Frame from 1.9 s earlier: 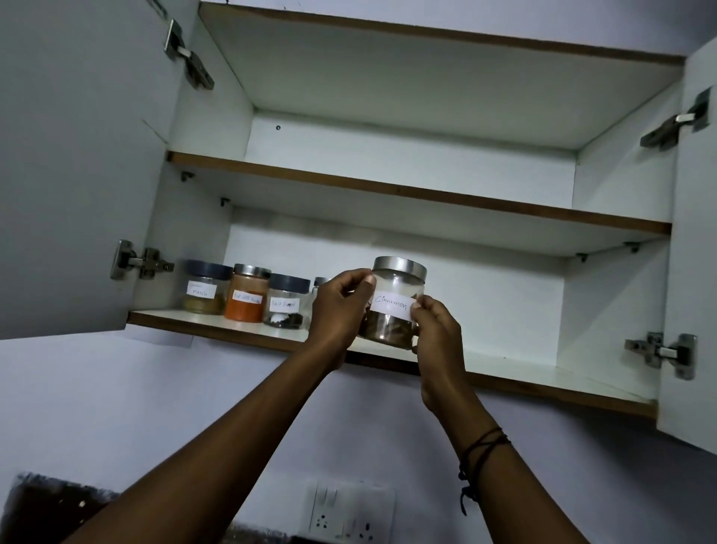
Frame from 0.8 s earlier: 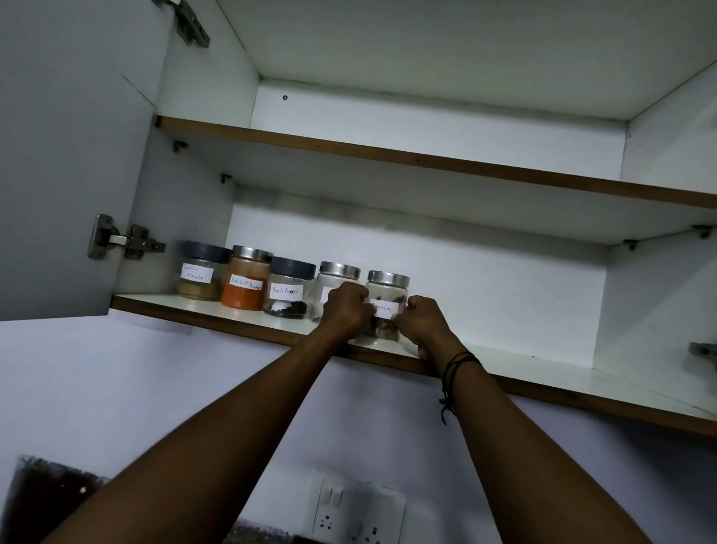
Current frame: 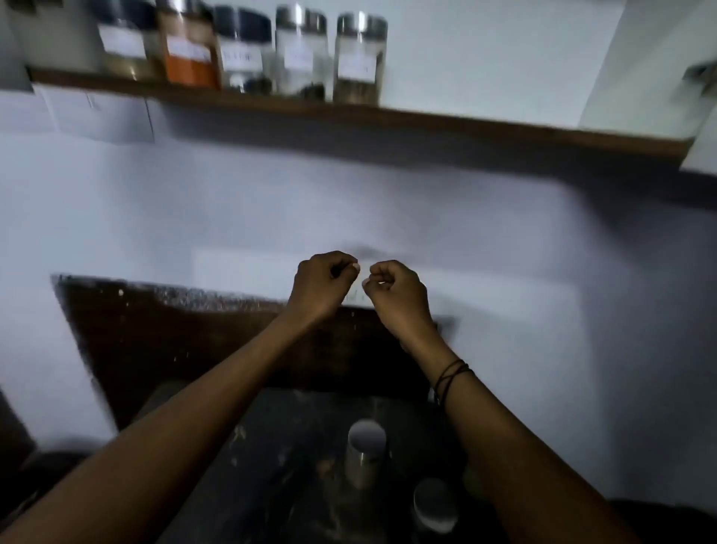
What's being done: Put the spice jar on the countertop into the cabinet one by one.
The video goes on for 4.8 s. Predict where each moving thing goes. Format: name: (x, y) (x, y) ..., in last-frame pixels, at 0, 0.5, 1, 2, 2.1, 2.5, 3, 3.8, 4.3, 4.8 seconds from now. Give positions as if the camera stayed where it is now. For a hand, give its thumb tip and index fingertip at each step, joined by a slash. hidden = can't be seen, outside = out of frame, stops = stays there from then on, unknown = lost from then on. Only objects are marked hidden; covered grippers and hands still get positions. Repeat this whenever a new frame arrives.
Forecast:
steel-lidded cinnamon jar: (364, 452) (364, 452) (367, 446) (357, 482) (358, 489) (365, 412) (388, 233) (433, 64) (438, 19) (422, 60)
left hand: (353, 263)/(359, 266) (357, 433)/(355, 444) (356, 431)/(362, 443) (338, 444)/(343, 449) (339, 453)/(345, 456) (349, 377)/(355, 381) (374, 194)/(373, 203) (396, 66)/(401, 42) (407, 26)/(411, 24) (395, 71)/(402, 72)
right hand: (367, 279)/(369, 269) (356, 477)/(373, 454) (349, 466)/(382, 432) (392, 452)/(375, 442) (395, 456)/(375, 447) (398, 388)/(383, 379) (424, 225)/(402, 206) (470, 74)/(466, 69) (466, 38)/(446, 24) (438, 90)/(421, 78)

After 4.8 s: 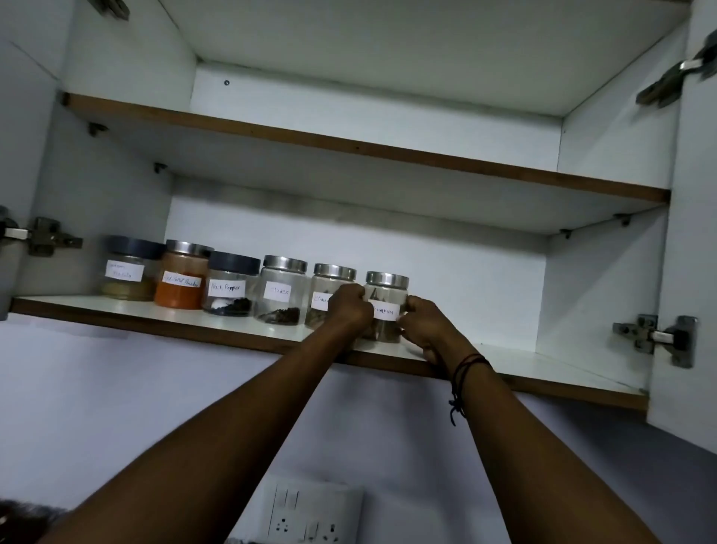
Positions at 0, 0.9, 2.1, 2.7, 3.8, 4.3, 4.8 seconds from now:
steel-lidded black pepper jar: outside outside outside outside outside (431, 536) (459, 349)
left hand: (362, 307)/(369, 306) (395, 530)/(403, 511) outside outside outside (411, 484)/(408, 475) (433, 333)/(424, 317)
right hand: (402, 322)/(386, 311) outside/(422, 520) outside outside outside (474, 522)/(465, 503) (500, 348)/(496, 347)

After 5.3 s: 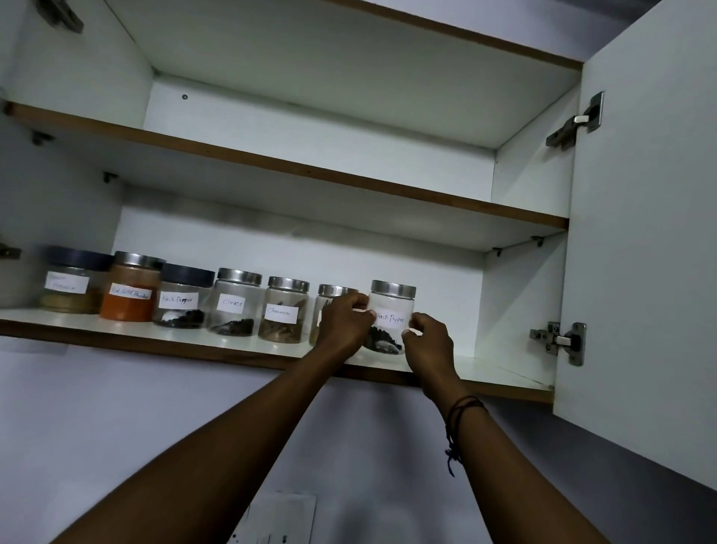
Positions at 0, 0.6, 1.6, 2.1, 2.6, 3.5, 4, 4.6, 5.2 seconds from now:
gray-lidded coriander powder jar: outside outside outside outside outside outside outside outside (432, 488)
left hand: (372, 313)/(370, 303) (378, 335)/(370, 331) outside outside outside outside outside outside (399, 445)/(397, 437)
right hand: (409, 334)/(402, 320) (395, 342)/(397, 335) outside outside outside outside outside outside (467, 483)/(467, 463)

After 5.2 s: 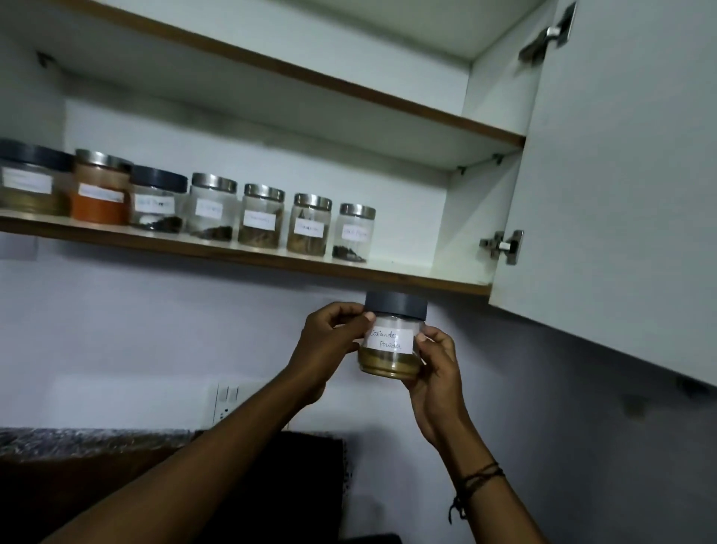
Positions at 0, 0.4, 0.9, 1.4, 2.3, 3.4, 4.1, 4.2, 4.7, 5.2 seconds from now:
gray-lidded coriander powder jar: (392, 335) (407, 241) (397, 235) stops
steel-lidded green fennel jar: outside outside outside outside outside outside outside outside outside (371, 429)
left hand: (368, 313)/(366, 309) (396, 232)/(383, 215) (385, 237)/(384, 228) (387, 246)/(386, 240) (398, 427)/(403, 428) outside outside outside outside (376, 391)/(359, 384)
right hand: (417, 339)/(419, 327) (435, 243)/(434, 238) (418, 242)/(416, 240) (412, 255)/(412, 251) (402, 441)/(402, 426) outside outside outside outside (397, 409)/(390, 406)

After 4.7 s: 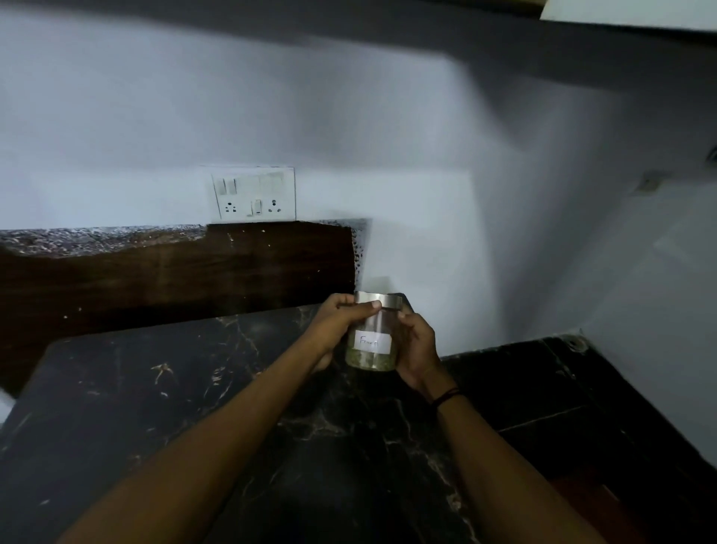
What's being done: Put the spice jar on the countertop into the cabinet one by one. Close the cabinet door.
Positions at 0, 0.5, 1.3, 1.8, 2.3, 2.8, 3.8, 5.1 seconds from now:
steel-lidded green fennel jar: (374, 332) (377, 172) outside outside outside outside outside hidden
left hand: (378, 307)/(366, 303) (383, 135)/(362, 139) outside outside outside outside unknown
right hand: (397, 312)/(378, 304) (407, 164)/(400, 162) outside outside outside outside unknown

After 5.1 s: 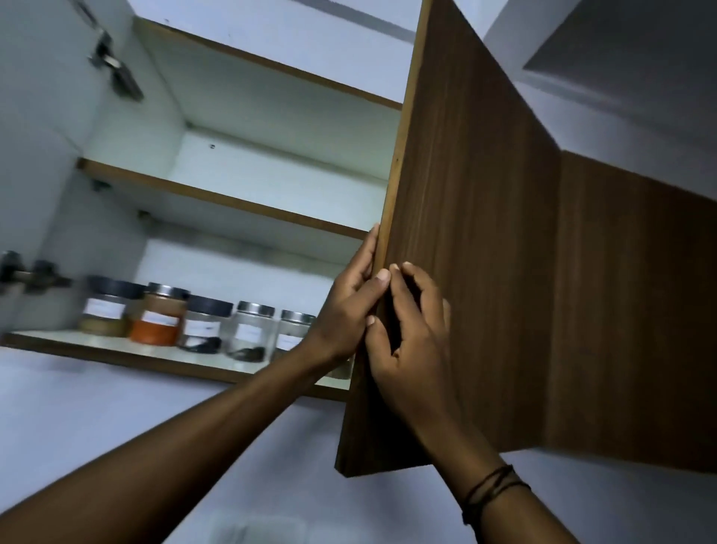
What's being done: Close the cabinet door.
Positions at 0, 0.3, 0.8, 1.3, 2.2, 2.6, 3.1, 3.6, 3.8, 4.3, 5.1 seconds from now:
wood-grain cabinet door with white inside: (465, 258) (433, 271) (401, 270) (415, 274) stops
wood-grain cabinet door with white inside: (39, 129) (39, 129) (39, 129) (39, 129) (39, 129) outside outside (124, 175) (184, 200) (199, 198) (185, 212)
left hand: (386, 271)/(378, 225) (330, 281)/(329, 254) (320, 287)/(322, 270) (289, 272)/(306, 262) unknown
right hand: (375, 314)/(392, 265) (320, 326)/(336, 279) (322, 334)/(327, 282) (289, 298)/(288, 257) unknown

